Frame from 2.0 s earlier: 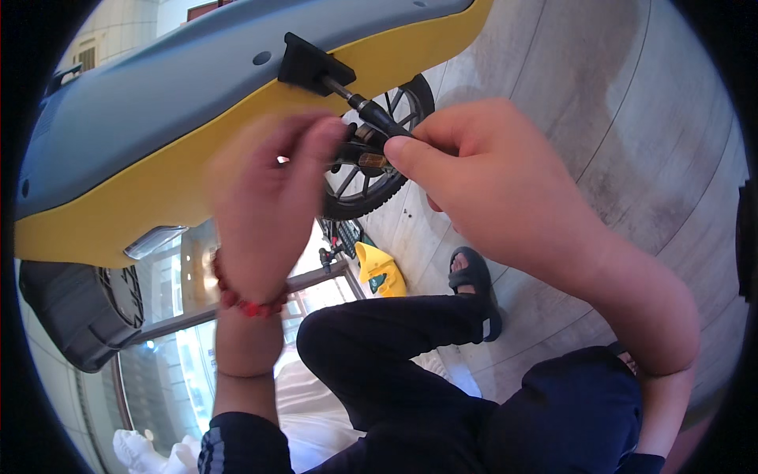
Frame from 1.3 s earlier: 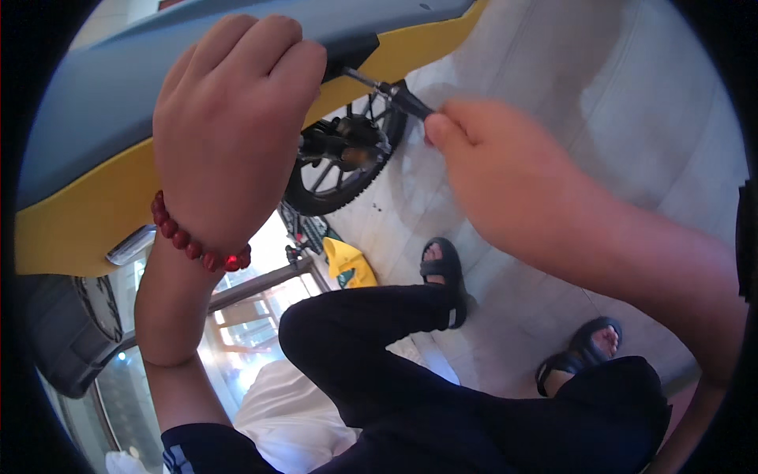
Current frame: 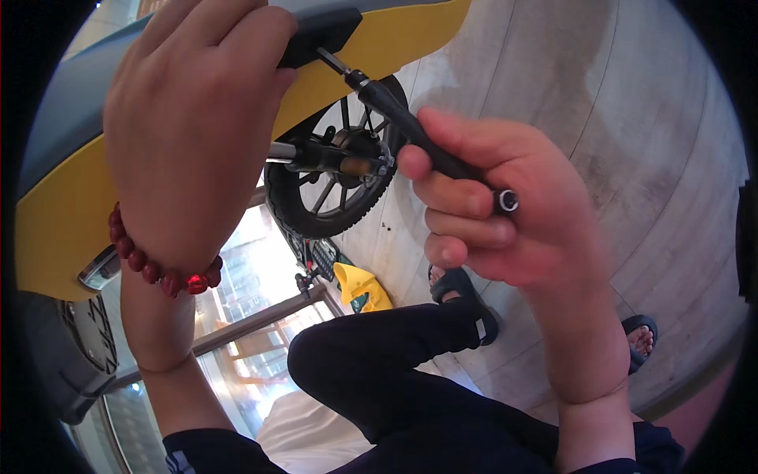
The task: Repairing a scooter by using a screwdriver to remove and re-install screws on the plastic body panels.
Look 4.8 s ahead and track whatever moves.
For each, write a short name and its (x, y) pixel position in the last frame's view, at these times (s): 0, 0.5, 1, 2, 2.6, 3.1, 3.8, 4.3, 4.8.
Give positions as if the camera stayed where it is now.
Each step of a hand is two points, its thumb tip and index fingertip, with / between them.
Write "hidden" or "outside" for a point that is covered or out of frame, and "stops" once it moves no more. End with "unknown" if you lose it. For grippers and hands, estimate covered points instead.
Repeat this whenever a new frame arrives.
black-handled screwdriver: (417, 133) (408, 112) (421, 121) (420, 113) (412, 116) (414, 111) (418, 90) (421, 104) (430, 102)
left hand: (267, 67)/(277, 30) (276, 103)/(291, 53) (333, 72)/(385, 72) (338, 52)/(394, 65) (331, 64)/(396, 65) (336, 61)/(395, 57) (359, 59)/(403, 60) (366, 63)/(401, 64) (362, 52)/(408, 62)
right hand: (431, 106)/(394, 153) (421, 104)/(388, 141) (451, 94)/(391, 119) (443, 132)/(435, 148) (430, 121)/(420, 175) (438, 118)/(405, 153) (445, 85)/(427, 81) (437, 111)/(426, 128) (452, 79)/(418, 119)

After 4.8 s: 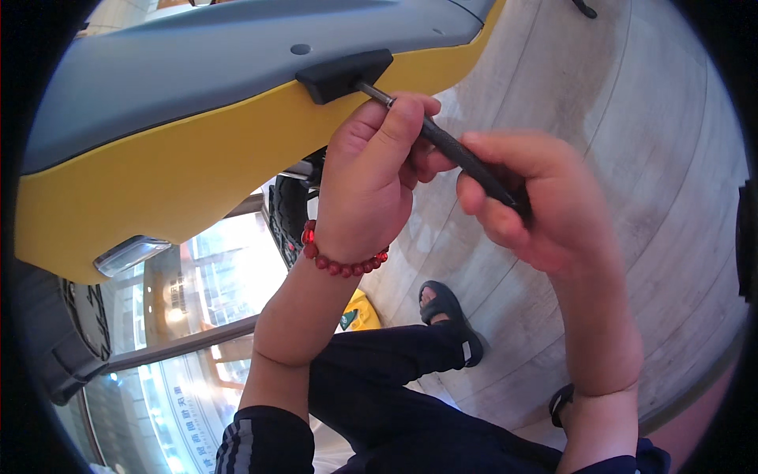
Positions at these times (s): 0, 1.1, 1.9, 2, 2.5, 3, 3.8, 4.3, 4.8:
black-handled screwdriver: (448, 147) (434, 141) (433, 144) (428, 142) (428, 159) (425, 144) (421, 143) (422, 160) (423, 148)
left hand: (396, 95)/(431, 107) (384, 156)/(385, 140) (376, 114)/(422, 117) (382, 107)/(417, 108) (365, 95)/(410, 104) (367, 100)/(414, 105) (377, 102)/(415, 108) (369, 96)/(423, 110) (377, 96)/(419, 113)
right hand: (469, 129)/(436, 160) (432, 162)/(455, 174) (448, 121)/(429, 146) (442, 132)/(429, 150) (442, 167)/(425, 175) (434, 158)/(432, 199) (429, 159)/(431, 182) (444, 177)/(431, 183) (438, 181)/(449, 173)

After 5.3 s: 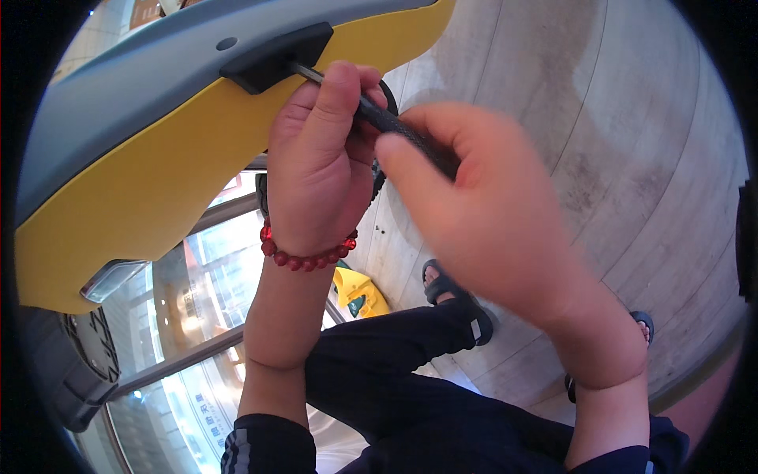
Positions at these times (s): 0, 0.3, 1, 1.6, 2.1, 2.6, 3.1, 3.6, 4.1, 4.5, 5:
black-handled screwdriver: (386, 123) (369, 117) (384, 118) (384, 130) (376, 125) (371, 120) (382, 114) (372, 123) (382, 120) (391, 116) (392, 122)
left hand: (315, 75)/(370, 83) (301, 81)/(363, 77) (320, 84)/(366, 78) (337, 75)/(367, 83) (310, 82)/(366, 82) (314, 84)/(374, 92) (321, 76)/(372, 91) (313, 81)/(366, 84) (316, 77)/(372, 82) (328, 76)/(379, 82) (314, 79)/(376, 85)
right hand: (381, 140)/(407, 168) (368, 135)/(385, 152) (382, 133)/(410, 161) (414, 170)/(426, 160) (390, 145)/(392, 153) (386, 123)/(389, 183) (380, 146)/(414, 154) (393, 106)/(379, 174) (404, 166)/(413, 145) (407, 160)/(414, 134) (414, 161)/(428, 134)

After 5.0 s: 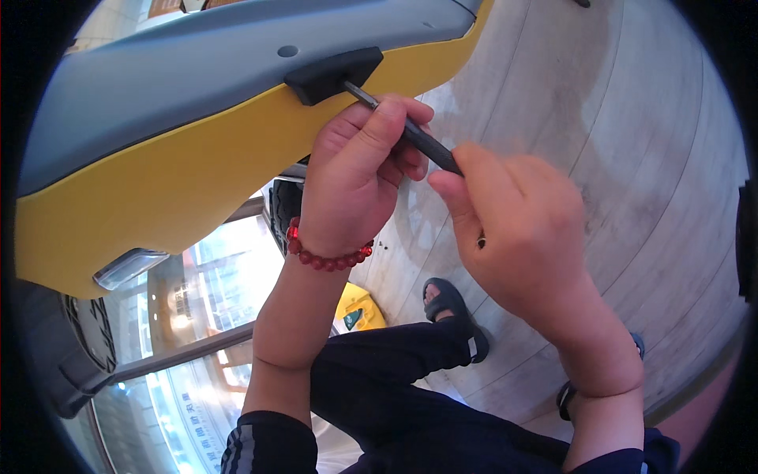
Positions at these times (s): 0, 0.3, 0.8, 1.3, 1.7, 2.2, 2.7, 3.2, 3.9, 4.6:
black-handled screwdriver: (431, 148) (429, 157) (447, 164) (400, 302) (381, 291) (381, 277) (376, 280) (319, 246) (176, 320) (108, 286)
left hand: (364, 99)/(419, 112) (371, 96)/(414, 128) (424, 103)/(443, 137) (408, 294)/(399, 297) (394, 286)/(390, 286) (396, 270)/(390, 272) (382, 265)/(377, 269) (322, 225)/(334, 223) (183, 283)/(185, 264) (116, 244)/(107, 243)
right hand: (447, 185)/(461, 163) (468, 155)/(427, 189) (467, 40)/(455, 47) (350, 42)/(329, 112) (342, 52)/(338, 105) (328, 111)/(354, 63) (341, 101)/(362, 57) (355, 90)/(337, 37) (250, 164)/(220, 56) unknown

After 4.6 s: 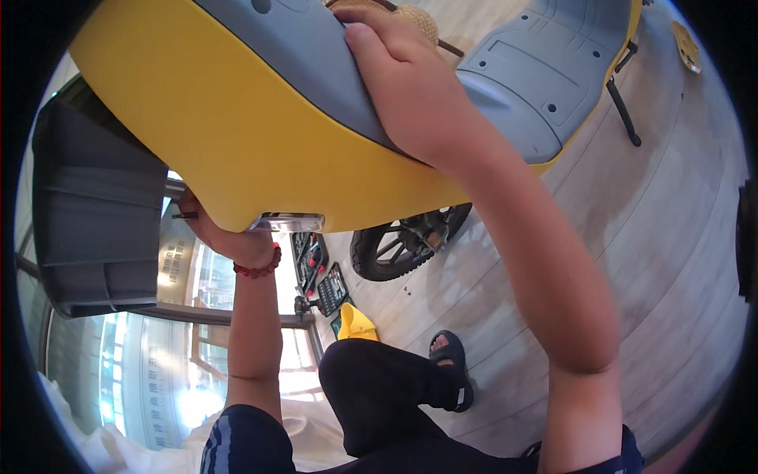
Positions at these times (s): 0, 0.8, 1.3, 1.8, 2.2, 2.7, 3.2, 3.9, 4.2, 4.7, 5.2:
black-handled screwdriver: (187, 216) hidden hidden hidden (427, 330) (534, 274) (554, 290) (531, 243) (515, 241) (515, 233) (516, 233)
left hand: (220, 184)/(206, 177) (234, 201)/(242, 182) (260, 199)/(251, 181) (242, 201)/(241, 181) (407, 288)/(432, 310) (539, 233)/(535, 256) (537, 274)/(546, 279) (503, 194)/(525, 207) (485, 186)/(505, 202) (483, 179)/(510, 194) (484, 182)/(512, 190)

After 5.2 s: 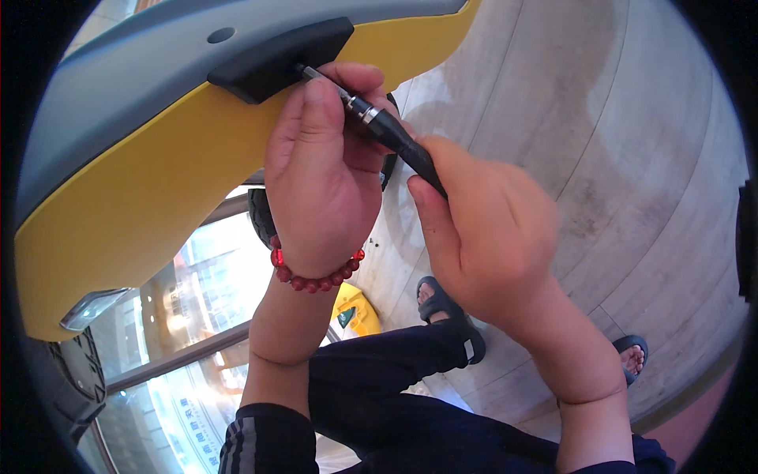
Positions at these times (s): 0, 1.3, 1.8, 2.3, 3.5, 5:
left hand: (293, 90)/(365, 73) (289, 98)/(348, 75) (284, 90)/(354, 64) (279, 84)/(356, 78) (288, 88)/(354, 58) (291, 87)/(353, 73)
right hand: (425, 185)/(424, 149) (432, 195)/(428, 151) (452, 184)/(448, 133) (416, 180)/(416, 170) (423, 196)/(423, 164) (440, 131)/(381, 205)

